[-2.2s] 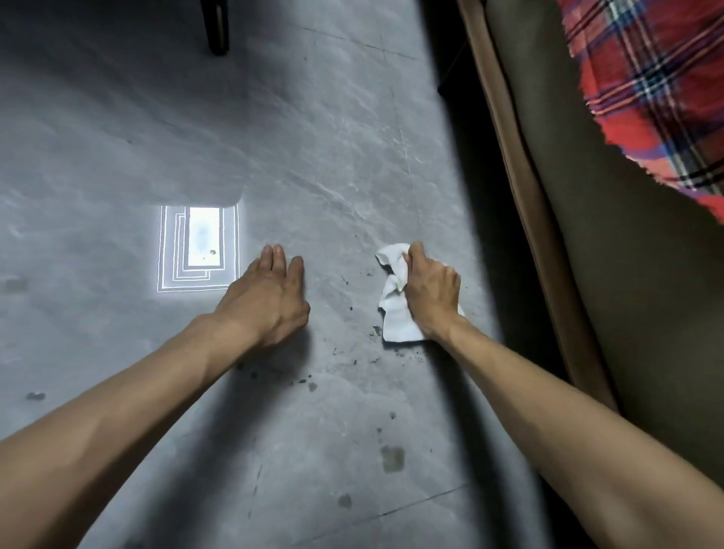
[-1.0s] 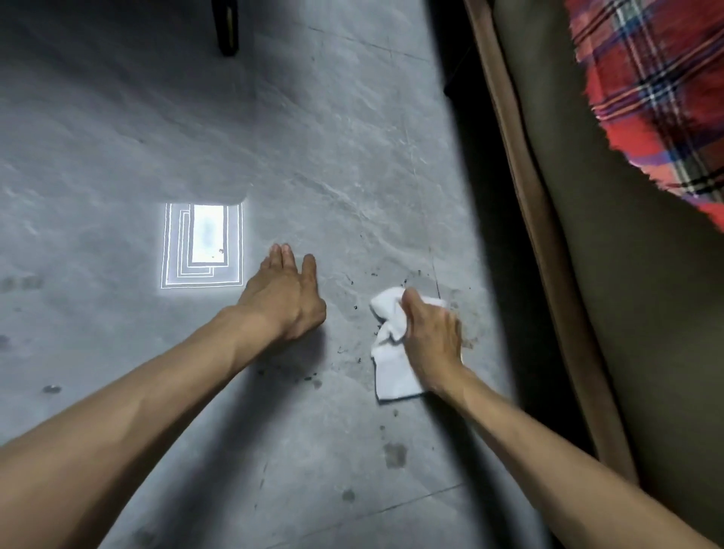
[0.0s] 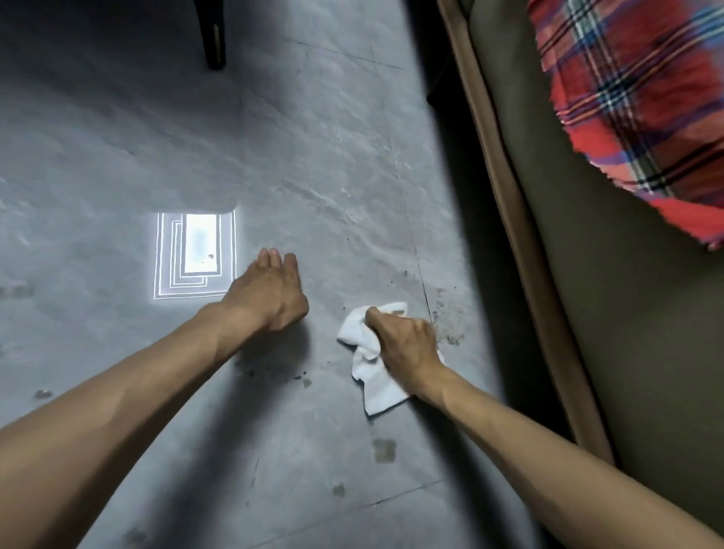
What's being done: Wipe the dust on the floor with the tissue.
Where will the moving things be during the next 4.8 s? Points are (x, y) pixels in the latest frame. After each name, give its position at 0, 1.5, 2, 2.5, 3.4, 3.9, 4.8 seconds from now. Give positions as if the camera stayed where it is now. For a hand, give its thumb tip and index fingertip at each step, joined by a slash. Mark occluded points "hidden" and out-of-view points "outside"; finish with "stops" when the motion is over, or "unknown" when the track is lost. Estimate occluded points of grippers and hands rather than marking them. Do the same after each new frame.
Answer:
white tissue: (373, 355) (382, 485) (437, 360) (428, 365) (442, 350) (450, 319) (455, 322)
left hand: (288, 288)/(283, 264) (290, 312)/(291, 289) (296, 314)/(295, 293) (301, 308)/(301, 280) (306, 303)/(303, 281) stops
right hand: (390, 341)/(389, 330) (395, 439)/(402, 444) (462, 331)/(463, 328) (438, 346)/(451, 347) (453, 336)/(456, 331) (472, 315)/(470, 303) (480, 314)/(481, 308)

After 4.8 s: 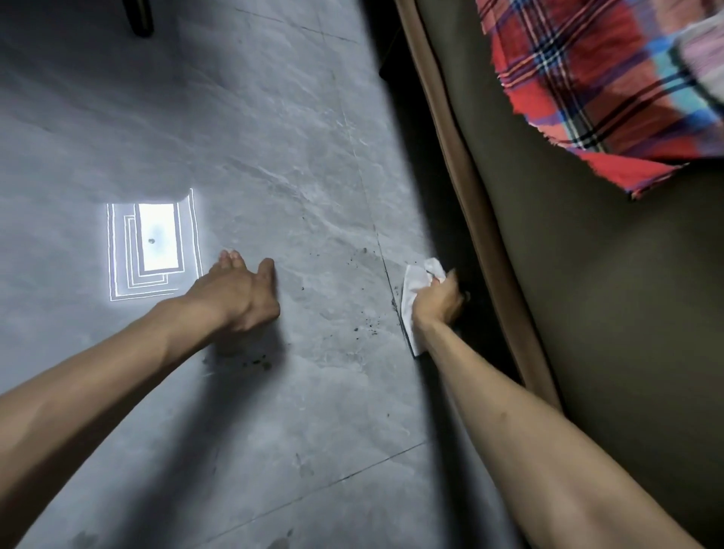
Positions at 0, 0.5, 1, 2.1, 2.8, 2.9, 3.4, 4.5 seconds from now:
white tissue: (417, 298) (406, 290) (400, 300) (384, 296) (387, 347) (373, 300) (393, 301) (348, 295)
right hand: (440, 288)/(442, 282) (424, 273)/(421, 269) (416, 288)/(413, 285) (402, 285)/(394, 281) (401, 320)/(397, 322) (394, 284)/(388, 281) (408, 275)/(407, 276) (359, 275)/(349, 277)

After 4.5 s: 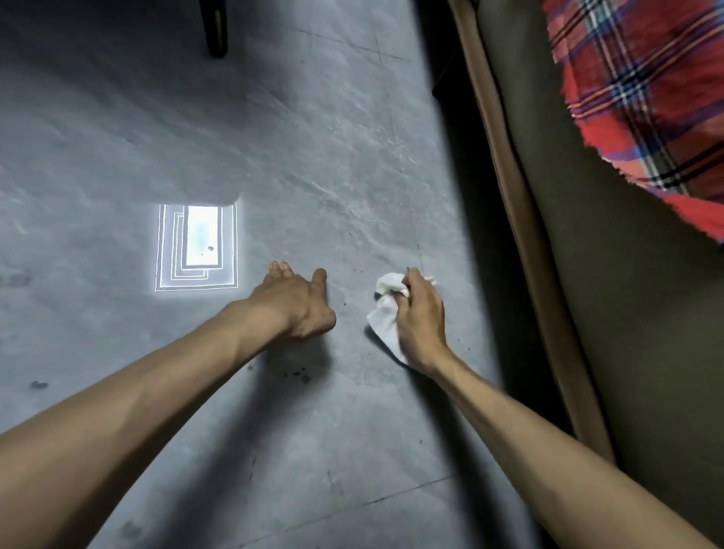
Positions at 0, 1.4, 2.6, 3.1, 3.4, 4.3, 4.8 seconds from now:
white tissue: (389, 314) (411, 285) (411, 391) (321, 405) (300, 342) (401, 279) (385, 324)
left hand: (307, 307)/(312, 269) (306, 310)/(307, 270) (288, 307)/(300, 276) (264, 292)/(283, 258) (256, 298)/(269, 270) (284, 295)/(282, 267) (297, 298)/(292, 256)
right hand: (402, 294)/(392, 295) (429, 264)/(422, 262) (421, 373)/(426, 373) (327, 385)/(328, 390) (320, 324)/(316, 331) (418, 268)/(415, 271) (402, 306)/(399, 310)

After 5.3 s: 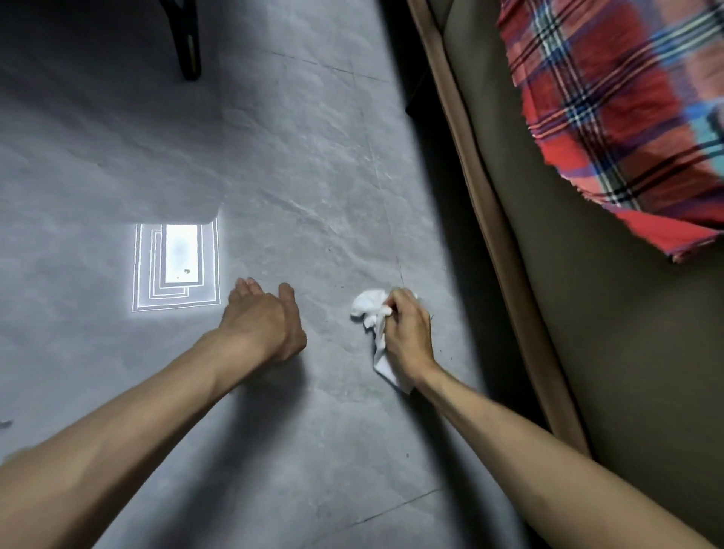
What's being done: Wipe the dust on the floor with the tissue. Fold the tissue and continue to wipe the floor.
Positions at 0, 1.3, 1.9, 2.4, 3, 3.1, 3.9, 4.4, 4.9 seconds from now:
white tissue: (380, 332) (399, 408) (417, 401) (379, 365) (362, 440) (368, 421) (245, 373) (248, 358) (258, 352)
left hand: (289, 314)/(278, 278) (296, 333)/(293, 302) (304, 332)/(296, 297) (287, 337)/(285, 311) (281, 337)/(287, 306) (278, 336)/(289, 300) (144, 359)/(156, 350) (147, 330)/(126, 339) (130, 310)/(124, 324)
right hand: (395, 304)/(391, 307) (413, 398)/(409, 402) (429, 388)/(423, 383) (396, 356)/(391, 359) (379, 420)/(379, 426) (378, 391)/(380, 396) (263, 347)/(220, 318) (322, 279)/(286, 265) (330, 272)/(310, 273)

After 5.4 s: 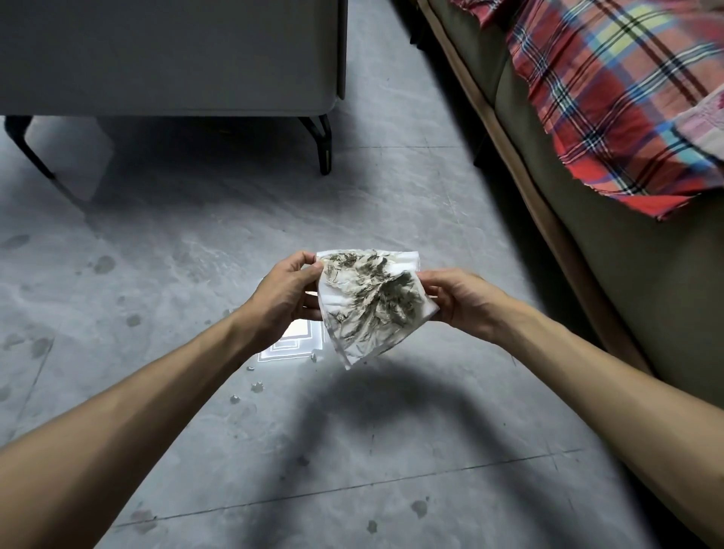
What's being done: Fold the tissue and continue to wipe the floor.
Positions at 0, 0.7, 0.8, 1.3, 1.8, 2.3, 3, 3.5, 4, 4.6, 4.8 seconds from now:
white tissue: (372, 302) (388, 279) (388, 279) (374, 300) (376, 298) (385, 301) (382, 279) (379, 295) (460, 367) (552, 334) (519, 347)
left hand: (324, 262)/(329, 269) (344, 285)/(351, 284) (342, 280)/(344, 281) (333, 280)/(327, 279) (336, 292)/(337, 283) (324, 289)/(338, 286) (326, 269)/(342, 262) (365, 287)/(360, 256) (395, 326)/(405, 304) (385, 318)/(383, 307) (392, 314)/(390, 309)
right hand: (409, 280)/(400, 281) (429, 254)/(424, 252) (429, 253)/(426, 252) (416, 274)/(409, 278) (422, 283)/(408, 268) (427, 287)/(420, 283) (447, 265)/(424, 256) (434, 279)/(429, 281) (489, 368)/(483, 363) (534, 332)/(534, 312) (497, 360)/(489, 332)

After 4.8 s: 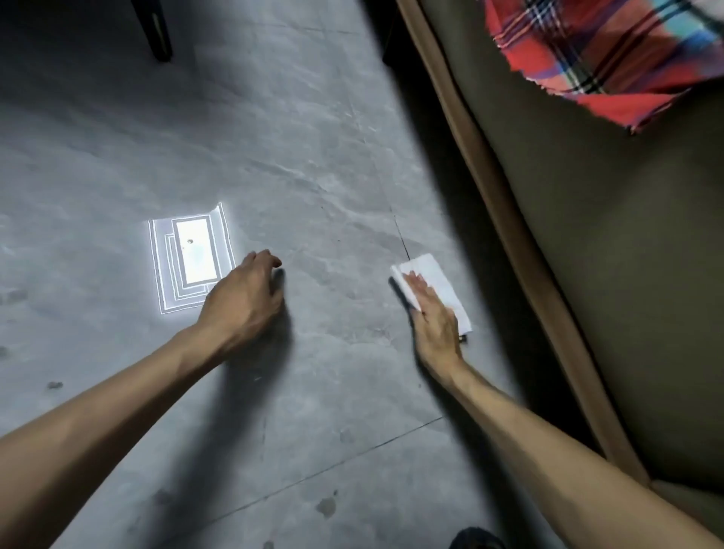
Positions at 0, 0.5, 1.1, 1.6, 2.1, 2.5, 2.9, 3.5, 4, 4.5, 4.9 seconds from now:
white tissue: (436, 297) (460, 360) (438, 323) (236, 297) (434, 330) (454, 391) (376, 428) (283, 460) (430, 443) (299, 531) (312, 516)
left hand: (279, 273)/(277, 265) (283, 285)/(281, 272) (178, 303)/(174, 282) (112, 300)/(114, 293) (209, 296)/(206, 277) (277, 331)/(275, 301) (266, 381)/(263, 344) (204, 387)/(209, 352) (240, 402)/(248, 367) (210, 418)/(221, 380) (11, 524)/(19, 463)
right hand: (412, 313)/(403, 282) (450, 392)/(435, 341) (430, 337)/(429, 293) (256, 305)/(215, 283) (426, 343)/(424, 312) (449, 406)/(454, 392) (349, 437)/(364, 429) (264, 489)/(288, 468) (425, 442)/(432, 442) (291, 526)/(300, 521) (282, 514)/(295, 524)

